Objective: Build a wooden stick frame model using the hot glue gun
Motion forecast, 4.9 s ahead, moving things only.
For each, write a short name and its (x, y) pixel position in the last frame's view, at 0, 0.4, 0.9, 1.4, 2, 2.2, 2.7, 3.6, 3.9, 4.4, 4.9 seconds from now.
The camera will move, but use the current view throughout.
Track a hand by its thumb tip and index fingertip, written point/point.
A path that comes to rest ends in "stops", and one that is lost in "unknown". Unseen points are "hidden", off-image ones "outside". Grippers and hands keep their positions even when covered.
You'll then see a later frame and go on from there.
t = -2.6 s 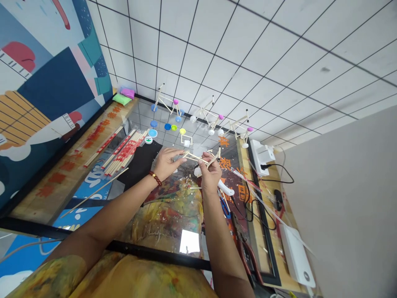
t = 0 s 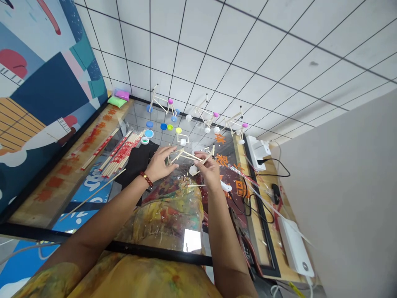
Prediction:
right hand: (195, 161)/(196, 157) (196, 161)/(196, 160) (196, 161)/(196, 160) (198, 161)/(198, 155) (197, 162)/(197, 156) (197, 162)/(197, 155) (202, 161)/(201, 153) (209, 159)/(204, 153) (207, 161)/(204, 153) (203, 161)/(201, 153) (203, 160)/(201, 157)

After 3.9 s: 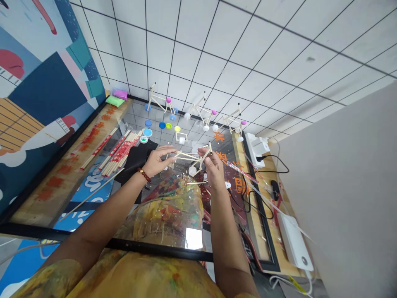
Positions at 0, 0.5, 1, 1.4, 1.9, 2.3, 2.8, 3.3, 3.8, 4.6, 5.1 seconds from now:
white hot glue gun: (227, 185) (227, 185) (227, 185) (227, 185) (227, 185) (227, 185) (227, 185) (227, 185) (227, 185) (244, 169) (216, 164)
right hand: (205, 158)/(202, 150) (202, 158)/(199, 151) (201, 158)/(199, 155) (202, 158)/(200, 153) (203, 156)/(200, 153) (206, 157)/(203, 152) (224, 156)/(215, 153) (226, 159)/(219, 156) (225, 183)/(224, 180) (242, 178)/(242, 174) (214, 175)/(212, 168)

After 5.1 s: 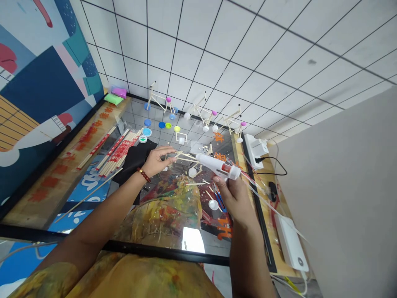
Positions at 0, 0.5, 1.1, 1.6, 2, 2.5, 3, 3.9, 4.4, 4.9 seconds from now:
white hot glue gun: (218, 166) (202, 163) (202, 160) (202, 160) (199, 165) (204, 162) (201, 161) (202, 161) (208, 166) (245, 166)
right hand: (214, 177)/(213, 169) (202, 172)/(201, 164) (201, 169)/(201, 161) (201, 169)/(201, 162) (200, 174)/(200, 168) (202, 173)/(203, 168) (201, 170)/(201, 164) (202, 171)/(203, 163) (205, 174)/(202, 170) (237, 174)/(235, 166)

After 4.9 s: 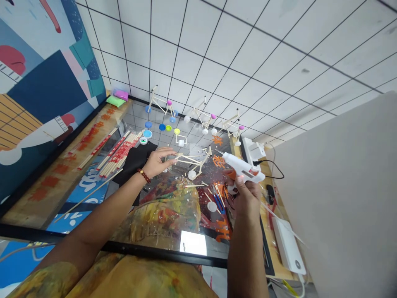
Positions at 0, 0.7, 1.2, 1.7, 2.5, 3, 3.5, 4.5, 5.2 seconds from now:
white hot glue gun: (243, 168) (217, 168) (219, 163) stops
right hand: (235, 175)/(233, 168) (221, 179)/(217, 166) (212, 167)/(216, 155) (195, 165)/(200, 156) (195, 162)/(195, 162) (195, 162)/(195, 162) (196, 162)/(196, 161) (196, 173)/(202, 157) (195, 175)/(200, 160)

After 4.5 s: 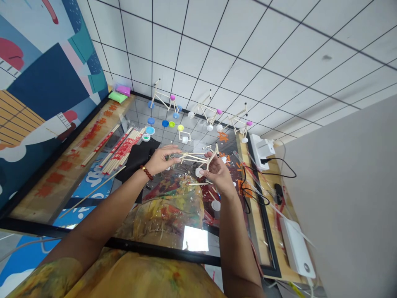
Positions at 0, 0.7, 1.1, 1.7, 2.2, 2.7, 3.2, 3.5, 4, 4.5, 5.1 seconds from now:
left hand: (181, 160)/(182, 153) (181, 161)/(182, 153) (181, 161)/(182, 153) (182, 163)/(182, 153) (182, 163)/(182, 152) (182, 163)/(183, 151) (184, 161)/(180, 159) stops
right hand: (199, 171)/(206, 154) (199, 174)/(204, 158) (199, 173)/(204, 156) (199, 173)/(204, 154) (199, 172)/(205, 155) (199, 169)/(206, 153) (199, 163)/(202, 159) stops

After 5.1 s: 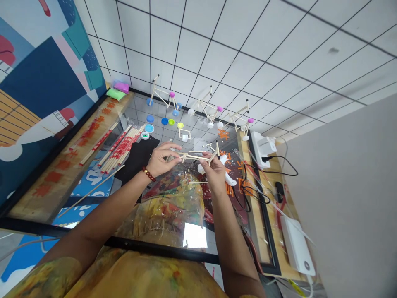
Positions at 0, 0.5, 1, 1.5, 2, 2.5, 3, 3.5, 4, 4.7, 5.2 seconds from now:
left hand: (182, 158)/(179, 160) (183, 159)/(180, 160) (182, 159)/(178, 161) (182, 159)/(182, 153) (181, 159)/(183, 153) (181, 159)/(183, 153) (181, 159)/(183, 153) (181, 159)/(183, 153) (181, 158)/(182, 153) (182, 160)/(183, 151) (180, 157)/(181, 144)
right hand: (200, 160)/(202, 159) (201, 160)/(202, 159) (201, 160)/(202, 159) (201, 159)/(203, 159) (201, 159)/(203, 159) (199, 160)/(204, 153) (206, 158)/(212, 147) (210, 156)/(207, 149) (209, 157)/(206, 149) (209, 157)/(208, 148) (212, 157)/(210, 148)

